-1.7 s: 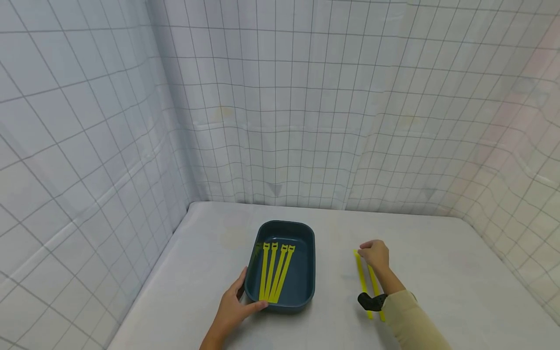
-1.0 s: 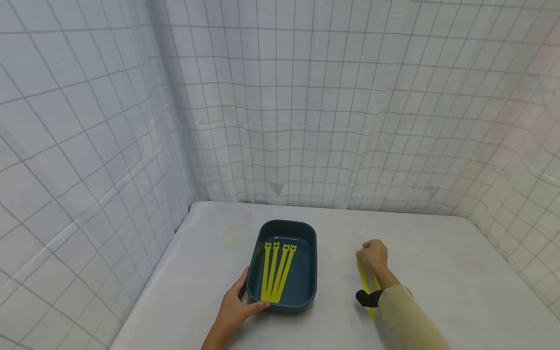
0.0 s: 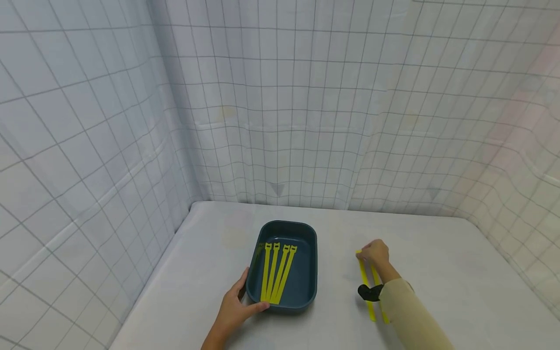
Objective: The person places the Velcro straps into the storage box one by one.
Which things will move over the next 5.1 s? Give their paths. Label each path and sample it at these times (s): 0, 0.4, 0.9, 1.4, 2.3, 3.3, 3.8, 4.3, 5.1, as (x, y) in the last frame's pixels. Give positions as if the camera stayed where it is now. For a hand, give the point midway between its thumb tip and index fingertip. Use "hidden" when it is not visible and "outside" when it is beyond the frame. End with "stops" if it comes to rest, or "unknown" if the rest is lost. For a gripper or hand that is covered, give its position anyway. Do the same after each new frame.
yellow Velcro strap: (366, 284) (365, 284) (366, 284) (365, 284) (365, 282) (368, 281) (372, 281) (374, 279) (372, 269)
right hand: (352, 255) (352, 256) (353, 254) (355, 253) (357, 246) (364, 244) (367, 242) (370, 242) (373, 238)

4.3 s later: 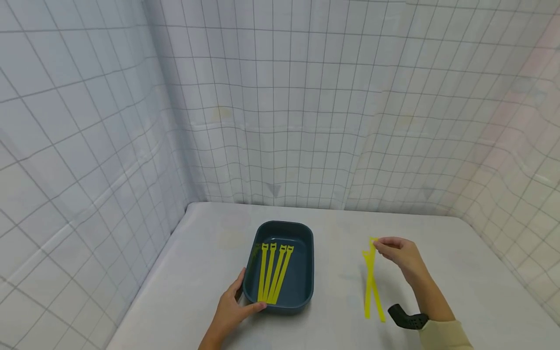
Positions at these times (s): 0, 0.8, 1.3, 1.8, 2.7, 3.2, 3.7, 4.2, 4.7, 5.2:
yellow Velcro strap: (370, 278) (368, 268) (363, 255) (351, 239) (311, 247) (294, 263) (292, 268) stops
right hand: (366, 241) (369, 237) (366, 224) (356, 211) (316, 218) (299, 232) (295, 237) (292, 238) stops

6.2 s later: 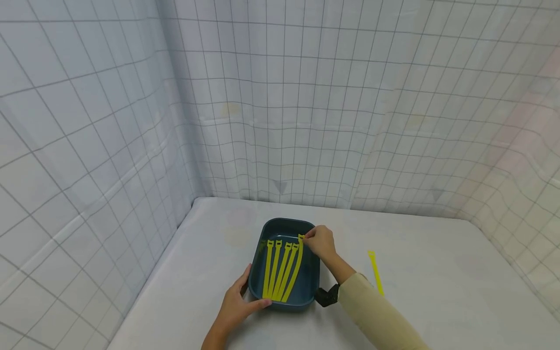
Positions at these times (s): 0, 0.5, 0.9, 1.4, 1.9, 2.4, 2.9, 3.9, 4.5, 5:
right hand: (295, 240) (295, 239) (296, 239) (296, 239) (295, 240) (296, 238) (297, 238) (314, 231) (332, 238) (341, 239)

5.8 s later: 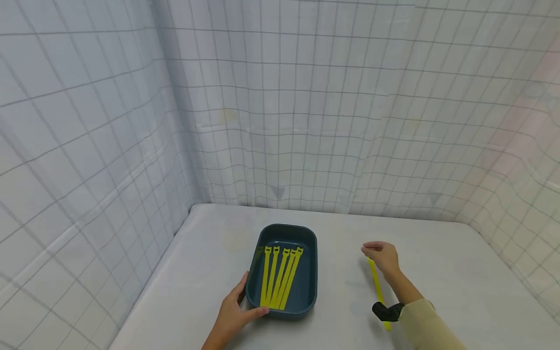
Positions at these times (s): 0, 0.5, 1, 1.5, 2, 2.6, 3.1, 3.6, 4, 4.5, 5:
right hand: (354, 247) (361, 249) (364, 251) (363, 257) (362, 258) (363, 259) (363, 258) (363, 258) (364, 257) (365, 256) (368, 255)

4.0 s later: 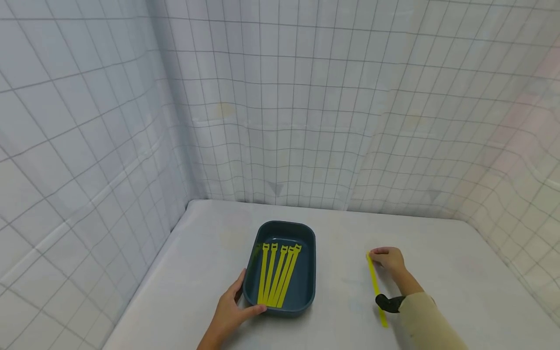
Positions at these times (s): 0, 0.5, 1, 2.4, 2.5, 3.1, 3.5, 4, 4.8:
yellow Velcro strap: (376, 289) (376, 289) (376, 289) (380, 287) (380, 286) (384, 286) (386, 286) (388, 287) (395, 270)
right hand: (363, 255) (364, 254) (367, 252) (374, 246) (375, 245) (381, 245) (383, 247) (386, 246) (395, 236)

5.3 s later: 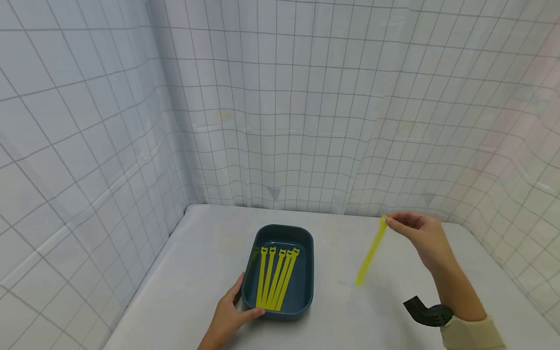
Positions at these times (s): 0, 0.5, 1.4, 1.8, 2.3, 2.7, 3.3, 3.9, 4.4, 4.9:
yellow Velcro strap: (371, 252) (347, 245) (312, 261) (304, 272) (302, 277) (298, 278) stops
right hand: (377, 221) (356, 213) (315, 229) (306, 238) (301, 243) (297, 244) (293, 246) stops

